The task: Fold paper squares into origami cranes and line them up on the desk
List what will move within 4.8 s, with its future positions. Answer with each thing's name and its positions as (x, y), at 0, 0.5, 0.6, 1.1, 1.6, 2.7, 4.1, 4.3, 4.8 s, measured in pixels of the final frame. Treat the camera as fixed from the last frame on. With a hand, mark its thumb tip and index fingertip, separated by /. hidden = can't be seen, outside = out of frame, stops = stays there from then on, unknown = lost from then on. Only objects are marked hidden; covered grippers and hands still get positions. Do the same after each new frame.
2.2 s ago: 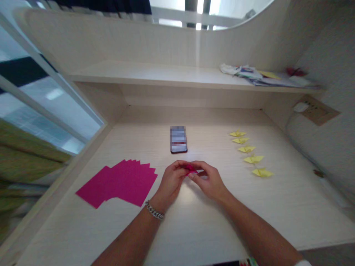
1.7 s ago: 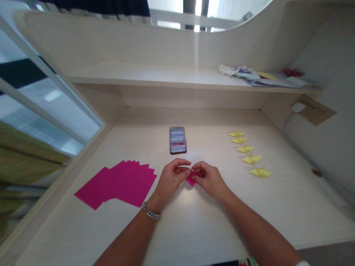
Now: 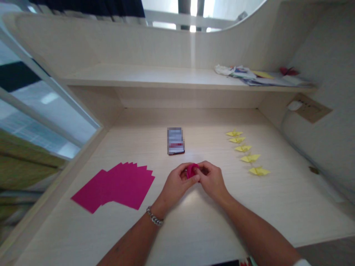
folded magenta origami paper: (192, 171) (185, 172) (185, 172) (185, 172) (186, 171) (189, 174) (190, 176) (190, 176) (192, 179)
left hand: (198, 177)/(196, 165) (188, 166)/(190, 163) (188, 166)/(190, 163) (190, 168)/(190, 163) (191, 169)/(191, 162) (192, 171)/(194, 162) (191, 173)/(197, 170) (194, 175)/(196, 179) (195, 179)/(195, 186)
right hand: (196, 169)/(193, 169) (189, 176)/(191, 171) (189, 177)/(190, 173) (191, 171)/(191, 175) (192, 171)/(192, 175) (194, 170)/(191, 167) (194, 172)/(190, 171) (195, 171)/(191, 171) (195, 169)/(191, 170)

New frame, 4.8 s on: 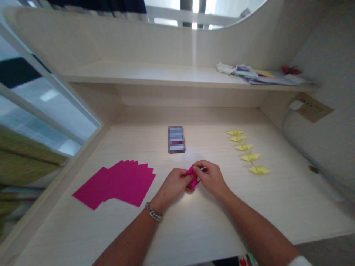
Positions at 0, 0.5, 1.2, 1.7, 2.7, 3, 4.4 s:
folded magenta origami paper: (192, 177) (190, 175) (195, 169) (194, 174) (196, 175) stops
left hand: (195, 178)/(195, 184) (194, 173)/(195, 178) (190, 165)/(196, 162) (191, 174)/(195, 163) (194, 172)/(197, 164) (193, 170)/(197, 163) (195, 172)/(198, 168)

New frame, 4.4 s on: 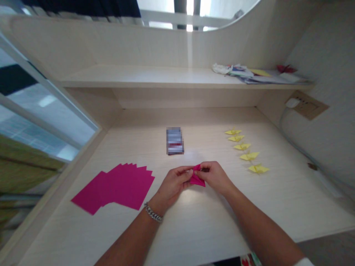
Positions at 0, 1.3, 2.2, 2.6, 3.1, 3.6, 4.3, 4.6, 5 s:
left hand: (193, 173)/(197, 169) (195, 173)/(196, 171) (194, 173)/(200, 168) (196, 174)/(201, 170) (194, 173)/(199, 170) (193, 173)/(198, 168) (195, 174)/(198, 171) (194, 172)/(197, 172) (198, 177)/(199, 184)
right hand: (194, 173)/(193, 174) (196, 173)/(192, 169) (195, 173)/(195, 168) stops

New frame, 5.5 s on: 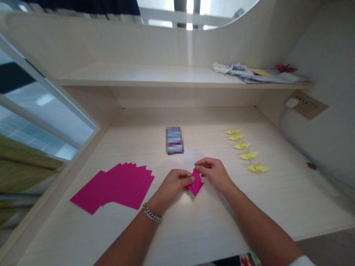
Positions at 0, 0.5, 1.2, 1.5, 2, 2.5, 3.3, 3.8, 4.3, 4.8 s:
folded magenta origami paper: (196, 183) (196, 184) (193, 171) (192, 171) (193, 170) (192, 173) (196, 169) (197, 169) (192, 166) (190, 166)
left hand: (196, 179)/(196, 185) (197, 180)/(197, 184) (195, 172)/(195, 168) (195, 173)/(193, 165) (193, 171)/(193, 165) (189, 171)/(191, 168) (196, 183)/(194, 168) (194, 176)/(194, 169) (189, 167)/(188, 164) (188, 166)/(186, 162)
right hand: (197, 168)/(195, 165) (195, 170)/(196, 165) (194, 169)/(195, 168) (194, 169)/(194, 166) (195, 168)/(195, 166) (196, 169)/(194, 167) (196, 166)/(200, 158) (198, 164)/(200, 157) (197, 165)/(195, 163) (194, 167)/(193, 164)

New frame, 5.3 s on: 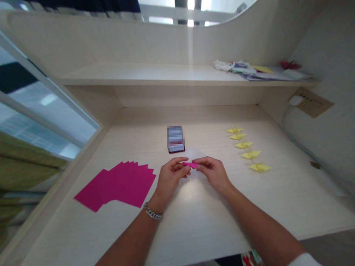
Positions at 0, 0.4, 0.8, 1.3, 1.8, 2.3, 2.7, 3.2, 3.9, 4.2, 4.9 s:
folded magenta origami paper: (190, 165) (190, 165) (192, 165) (190, 172) (190, 176) (189, 171) (189, 173) (187, 172) (188, 170) stops
left hand: (190, 167)/(188, 161) (188, 166)/(189, 160) (187, 165)/(190, 160) (192, 172)/(192, 160) (191, 174)/(194, 168) (189, 170)/(191, 166) (191, 169)/(194, 165) (188, 168)/(190, 165) (191, 165)/(191, 165) (190, 167)/(192, 165) (195, 169)/(196, 162)

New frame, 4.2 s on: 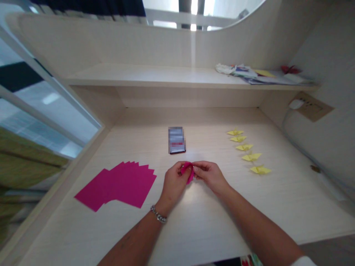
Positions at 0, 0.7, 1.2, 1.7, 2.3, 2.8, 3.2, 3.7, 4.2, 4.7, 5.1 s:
folded magenta origami paper: (189, 171) (191, 171) (192, 172) (191, 171) (190, 171) (190, 173) (192, 177) (193, 181) (192, 176) (191, 172) (192, 171)
left hand: (191, 168)/(192, 166) (196, 170)/(196, 164) (197, 173)/(195, 162) (197, 173)/(195, 162) (198, 176)/(196, 162) (195, 173)/(197, 169) (199, 177)/(199, 180) (199, 182)/(198, 187) (197, 177)/(197, 182) (197, 174)/(198, 164) (195, 172)/(194, 161)

